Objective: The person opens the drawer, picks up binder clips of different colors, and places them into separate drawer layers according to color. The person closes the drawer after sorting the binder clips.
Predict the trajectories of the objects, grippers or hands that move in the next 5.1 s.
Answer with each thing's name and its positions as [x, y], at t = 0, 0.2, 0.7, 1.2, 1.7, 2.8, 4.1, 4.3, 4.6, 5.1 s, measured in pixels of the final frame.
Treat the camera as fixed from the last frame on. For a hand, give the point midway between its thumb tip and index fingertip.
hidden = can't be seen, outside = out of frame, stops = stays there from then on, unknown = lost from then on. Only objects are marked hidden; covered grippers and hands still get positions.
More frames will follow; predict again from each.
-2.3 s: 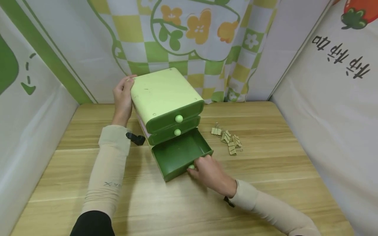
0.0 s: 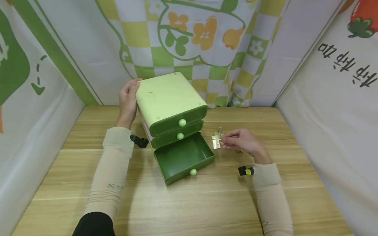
yellow binder clip: [216, 142] [205, 143] [171, 162] [168, 170] stops
yellow binder clip: [219, 134] [219, 134] [219, 134] [219, 134] hidden [213, 130] [178, 163] [176, 166] stops
right hand: [216, 140] [206, 140] [172, 158] [166, 165] [196, 134] [210, 124] [176, 157] [174, 159] [177, 155] [213, 136]

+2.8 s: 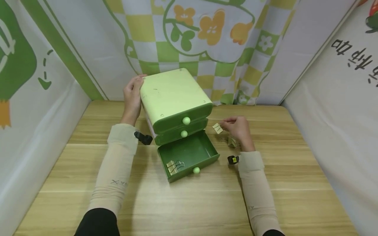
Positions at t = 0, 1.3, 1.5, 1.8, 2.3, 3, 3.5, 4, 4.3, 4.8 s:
yellow binder clip: [217, 128] [182, 161] [179, 164] stops
yellow binder clip: [244, 146] [244, 146] [244, 146] [244, 146] [244, 146] [243, 146] [240, 151] [233, 140] [227, 136] [207, 142]
right hand: [215, 123] [179, 155] [178, 156] [181, 153] [218, 135] [232, 139] [235, 142] [233, 134] [227, 131] [207, 136]

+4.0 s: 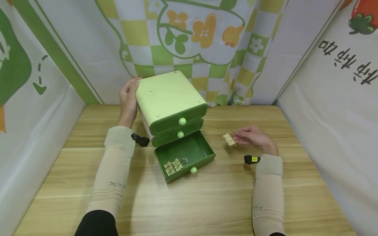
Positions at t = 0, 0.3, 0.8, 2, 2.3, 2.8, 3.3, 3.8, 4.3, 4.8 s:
yellow binder clip: [229, 140] [222, 136] [203, 143] [185, 163] stops
yellow binder clip: [228, 140] [228, 140] [228, 140] [228, 140] [228, 140] [233, 141] [221, 137] [210, 139] [196, 152] [193, 157]
right hand: [228, 134] [222, 130] [203, 136] [204, 136] [223, 129] [225, 132] [222, 130] [211, 131] [194, 143] [192, 145]

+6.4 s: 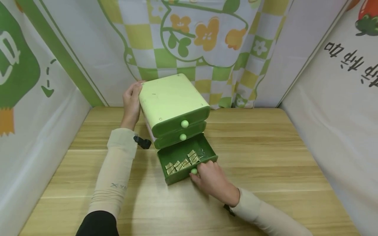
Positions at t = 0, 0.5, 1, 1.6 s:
green plastic drawer: [187, 158] [184, 154] [181, 150] hidden
right hand: [191, 175] [185, 163] [181, 155] unknown

